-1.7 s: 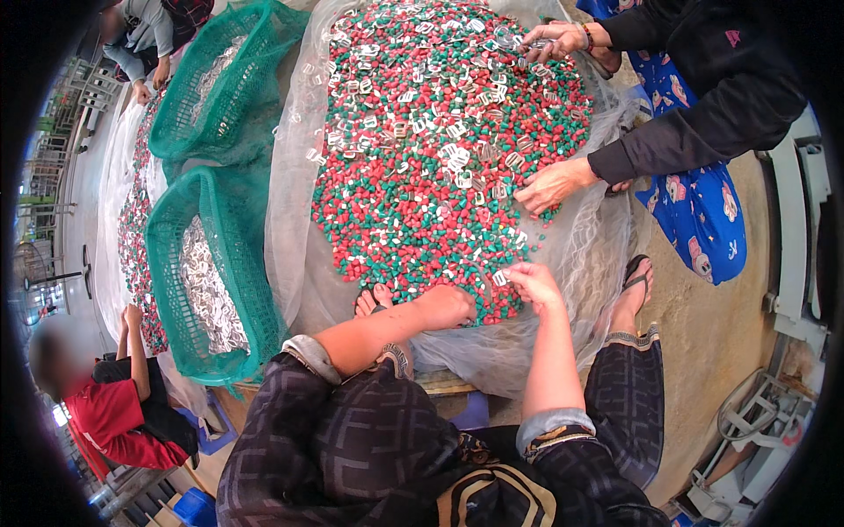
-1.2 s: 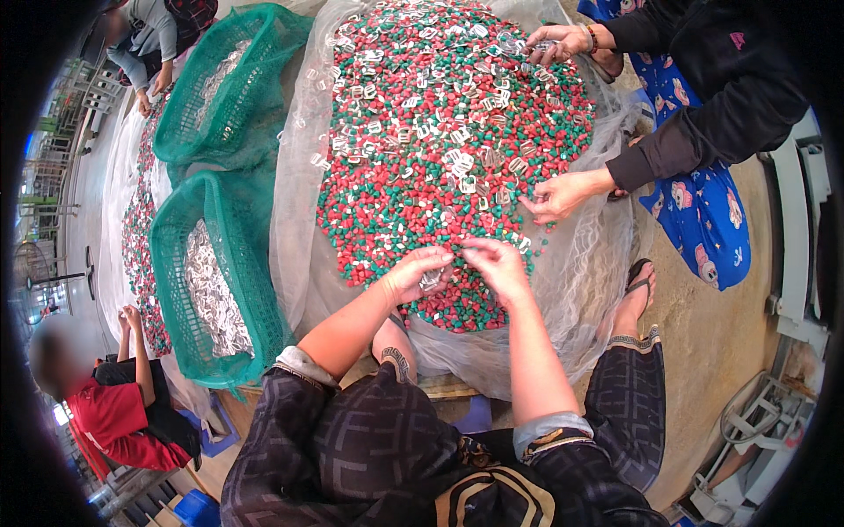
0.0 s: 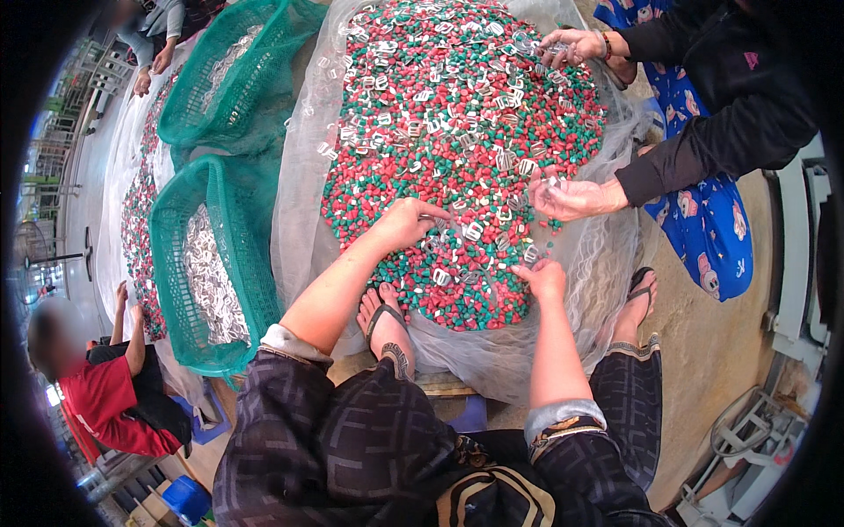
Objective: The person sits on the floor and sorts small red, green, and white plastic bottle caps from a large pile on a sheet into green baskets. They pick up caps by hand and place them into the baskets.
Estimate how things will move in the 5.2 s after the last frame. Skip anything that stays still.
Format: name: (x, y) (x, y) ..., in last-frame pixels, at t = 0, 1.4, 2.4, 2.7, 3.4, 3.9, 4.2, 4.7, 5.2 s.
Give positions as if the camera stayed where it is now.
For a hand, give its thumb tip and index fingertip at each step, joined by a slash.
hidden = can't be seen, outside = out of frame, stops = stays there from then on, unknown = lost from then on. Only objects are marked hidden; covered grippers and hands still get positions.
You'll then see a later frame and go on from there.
bunch of silver metal buckles: (433, 225) (410, 237) (402, 226) (422, 230) (429, 268) (430, 278) (428, 274) (398, 267) (399, 283)
left hand: (433, 228)/(448, 220) (424, 222)/(420, 216) (408, 207)/(411, 214) (431, 241)/(425, 230) (432, 282)/(435, 269) (433, 288)/(435, 276) (435, 259)/(439, 254) (403, 242)/(407, 242) (405, 255)/(413, 263)
right hand: (517, 274)/(535, 276) (524, 250)/(527, 245) (471, 283)/(473, 269) (470, 281)/(473, 273) (479, 288)/(477, 274) (468, 268)/(477, 267) (451, 250)/(455, 250) (447, 244)/(444, 248) (413, 266)/(413, 259)

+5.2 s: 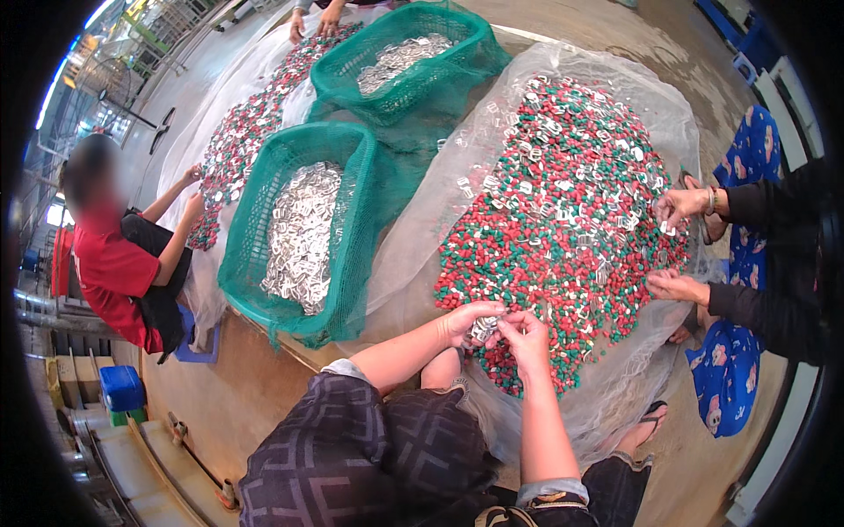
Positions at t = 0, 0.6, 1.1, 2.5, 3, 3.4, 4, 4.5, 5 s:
bunch of silver metal buckles: (483, 329) (301, 208) hidden hidden hidden hidden hidden hidden hidden
bunch of silver metal buckles: hidden hidden hidden hidden (586, 358) (583, 360) (576, 358) (584, 347) (569, 345)
left hand: (500, 309)/(502, 319) (318, 201)/(298, 194) (511, 323)/(512, 308) (533, 328)/(552, 327) (562, 326)/(582, 326) (545, 312)/(554, 310) (552, 319)/(555, 322) (526, 359)/(537, 355) (571, 344)/(577, 335)
right hand: (502, 321)/(503, 316) (551, 304)/(538, 303) (556, 298)/(525, 287) (574, 358)/(584, 359) (594, 362)/(593, 355) (586, 350)/(583, 348) (577, 346)/(579, 348) (581, 341)/(587, 341) (596, 334)/(590, 331)

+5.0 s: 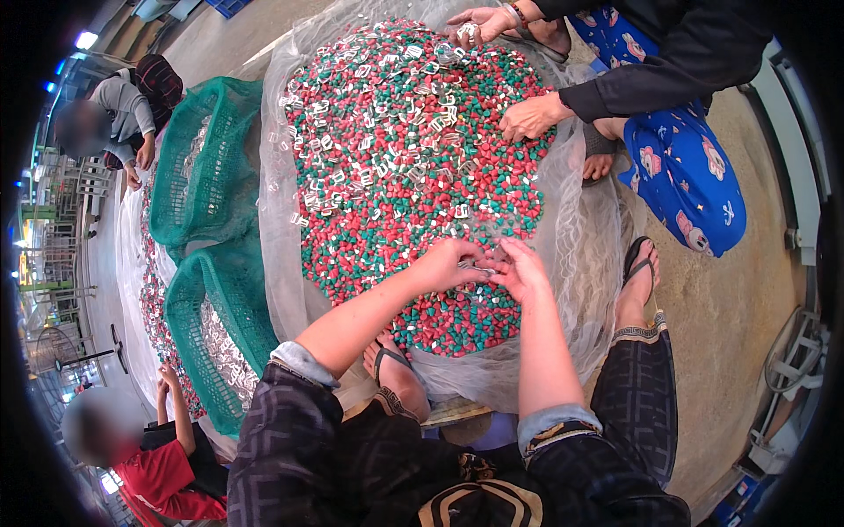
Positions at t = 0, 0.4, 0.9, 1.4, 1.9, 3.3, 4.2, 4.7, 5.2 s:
bunch of silver metal buckles: (488, 270) (501, 260) (498, 276) (538, 266) (534, 272) (494, 278) (535, 259) (526, 261) (527, 260)
left hand: (479, 274)/(480, 260) (458, 227)/(461, 212) (450, 247)/(454, 240) (485, 284)/(499, 269) (469, 283)/(485, 265) (417, 252)/(424, 240) (419, 270)/(426, 252) (427, 308)/(424, 292) (407, 335)/(409, 315)
right hand: (506, 239)/(500, 241) (484, 263)/(492, 257) (488, 257)/(486, 260) (544, 239)/(541, 250) (532, 247)/(531, 252) (480, 284)/(486, 280) (530, 237)/(537, 241) (520, 242)/(527, 246) (520, 241)/(528, 242)

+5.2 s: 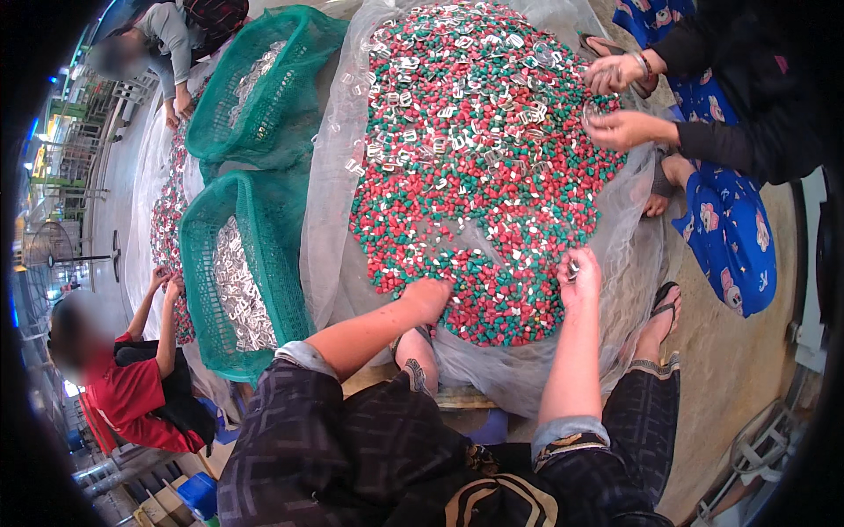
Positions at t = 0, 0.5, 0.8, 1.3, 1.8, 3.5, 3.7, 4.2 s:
bunch of silver metal buckles: (572, 271) (495, 291) (452, 300) (452, 305) (463, 301) (499, 300) (497, 294) (495, 300)
left hand: (433, 312)/(441, 292) (422, 283)/(427, 268) (425, 292)/(429, 275) (424, 293)/(427, 284) (438, 301)/(445, 284) (456, 291)/(452, 285) (457, 277)/(452, 271) (454, 283)/(449, 271)
right hand: (572, 251)/(578, 255) (493, 272)/(487, 267) (462, 309)/(458, 298) (466, 311)/(458, 299) (469, 304)/(468, 296) (492, 279)/(482, 278) (493, 273)/(483, 270) (497, 289)/(493, 287)

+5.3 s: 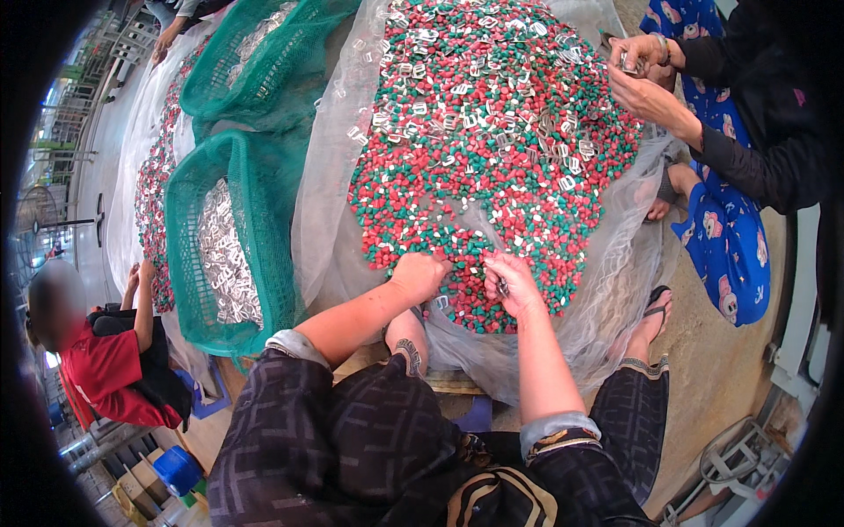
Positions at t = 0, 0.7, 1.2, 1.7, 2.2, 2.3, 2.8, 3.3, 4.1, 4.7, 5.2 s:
bunch of silver metal buckles: (502, 287) (491, 278) (496, 272) (507, 276) (502, 265) (490, 257) (458, 239) (268, 232) hidden hidden hidden
small bunch of silver metal buckles: hidden (460, 269) (425, 255) (376, 250) (196, 71) (195, 68) hidden hidden hidden hidden hidden
left hand: (438, 284)/(439, 280) (461, 283)/(454, 279) (441, 222)/(457, 246) (397, 238)/(396, 233) (236, 95)/(237, 99) (311, 109)/(313, 103) (454, 203)/(485, 213) (243, 205)/(269, 198) (229, 256)/(225, 247) (230, 254)/(225, 252) (321, 210)/(324, 190)
right hand: (489, 259)/(490, 264) (481, 259)/(478, 262) (491, 254)/(494, 257) (497, 253)/(500, 252) (505, 234)/(492, 251) (494, 230)/(481, 240) (456, 235)/(457, 221) (514, 215)/(518, 212) (510, 227)/(515, 224) (516, 226)/(520, 225) (456, 305)/(455, 278)

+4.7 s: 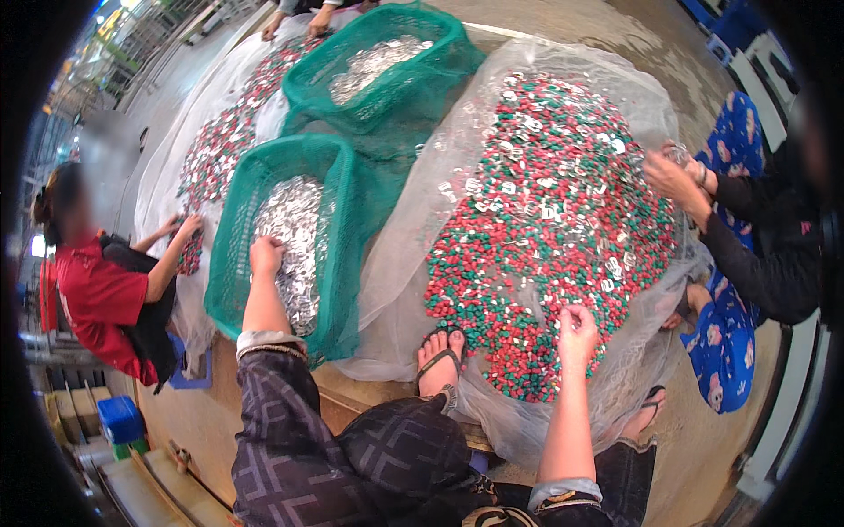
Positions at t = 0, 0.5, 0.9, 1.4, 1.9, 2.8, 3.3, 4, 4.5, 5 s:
silver metal buckle: hidden hidden hidden hidden hidden (442, 272) (457, 288) (506, 328) (527, 354) (536, 351)
silver metal buckle: hidden hidden hidden hidden hidden hidden hidden hidden (462, 285) (496, 269)
left hand: (281, 249)/(276, 246) (412, 249)/(423, 233) (490, 306)/(482, 269) (463, 292)/(461, 276) (456, 319)/(461, 302) (431, 276)/(438, 261) (450, 298)/(460, 279) (497, 324)/(501, 310) (454, 286)/(457, 274) (491, 268)/(493, 263)
right hand: (564, 312)/(566, 312) (491, 367)/(498, 343) (558, 361)/(577, 354) (575, 362)/(591, 357) (545, 340)/(563, 326) (505, 329)/(505, 328) (511, 328)/(510, 327) (525, 320)/(506, 326) (533, 325)/(518, 329) (546, 330)/(537, 329)

